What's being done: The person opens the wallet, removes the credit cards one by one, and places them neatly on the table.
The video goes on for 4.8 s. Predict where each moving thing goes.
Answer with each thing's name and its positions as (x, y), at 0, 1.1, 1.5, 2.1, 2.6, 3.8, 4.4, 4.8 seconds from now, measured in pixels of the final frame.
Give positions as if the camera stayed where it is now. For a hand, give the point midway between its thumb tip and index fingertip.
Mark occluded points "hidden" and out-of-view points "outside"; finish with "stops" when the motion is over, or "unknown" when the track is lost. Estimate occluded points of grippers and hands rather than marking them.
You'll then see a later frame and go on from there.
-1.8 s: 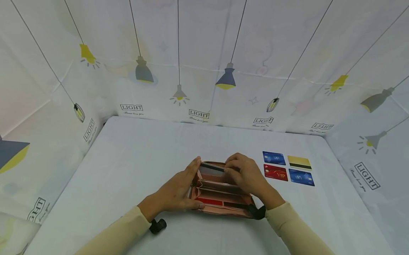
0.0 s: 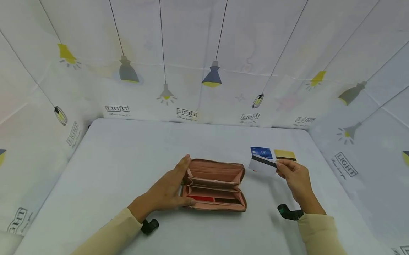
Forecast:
silver card with black stripe: (263, 165) (267, 182) stops
right hand: (279, 161) (280, 175) (279, 175) (266, 178) (266, 179) (230, 190) (215, 196) (216, 190)

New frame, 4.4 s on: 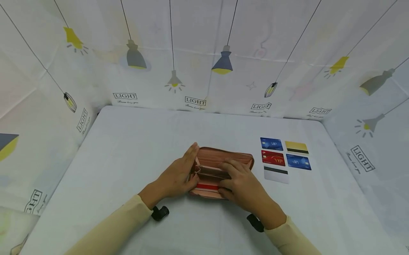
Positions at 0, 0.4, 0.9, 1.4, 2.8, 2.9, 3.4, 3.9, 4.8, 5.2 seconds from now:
white card with red circle: (208, 187) (208, 182) (210, 180) (210, 179) (221, 174) (224, 173) (258, 156) (304, 167) (305, 179) (303, 180)
right hand: (223, 187) (224, 182) (224, 178) (224, 176) (238, 170) (243, 168) (277, 156) (324, 166) (321, 175) (320, 174)

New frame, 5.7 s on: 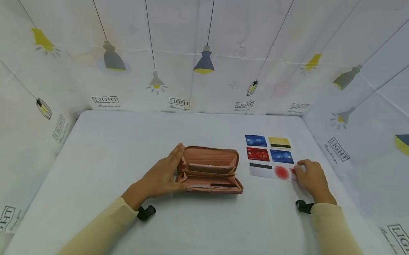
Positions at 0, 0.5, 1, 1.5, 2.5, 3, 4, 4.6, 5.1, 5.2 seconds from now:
red VIP card: (222, 186) (222, 186) (222, 186) (222, 186) (222, 186) (222, 186) (220, 186) (218, 178) stops
right hand: (300, 165) (290, 174) (287, 174) (286, 173) (231, 183) (231, 184) (230, 183) (232, 176) stops

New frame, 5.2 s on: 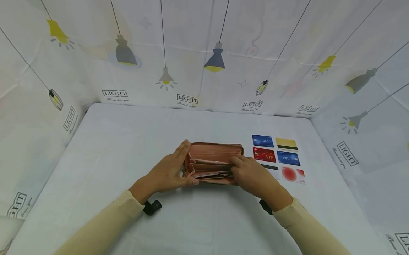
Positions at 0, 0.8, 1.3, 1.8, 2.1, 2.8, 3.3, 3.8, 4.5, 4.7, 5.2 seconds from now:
red VIP card: (224, 175) (226, 176) (227, 177) (231, 174) (234, 174) (269, 168) (275, 182) (271, 184) stops
right hand: (238, 175) (238, 177) (239, 179) (241, 178) (243, 177) (283, 163) (285, 173) (279, 177) (276, 177) (276, 177) (270, 180)

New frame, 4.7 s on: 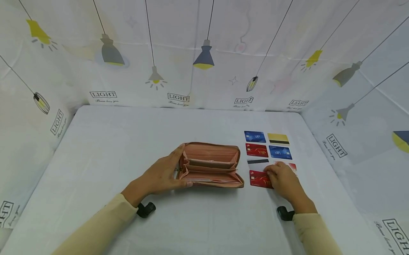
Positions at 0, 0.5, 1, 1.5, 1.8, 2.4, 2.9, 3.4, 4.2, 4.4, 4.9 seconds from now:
right hand: (268, 172) (263, 175) (264, 170) (261, 164) (261, 166) (261, 167) (259, 160) (231, 171) (211, 181) (211, 180) (210, 176)

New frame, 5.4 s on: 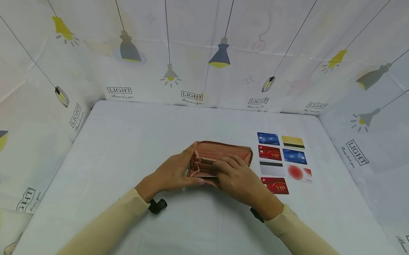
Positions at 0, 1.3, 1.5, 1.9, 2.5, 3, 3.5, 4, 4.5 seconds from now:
silver card with black stripe: (208, 178) (216, 175) (229, 170) (262, 162) (301, 174) (307, 185) (306, 189) (304, 189) (303, 189)
right hand: (221, 177) (235, 172) (248, 164) (284, 157) (320, 170) (323, 178) (321, 183) (319, 184) (316, 183)

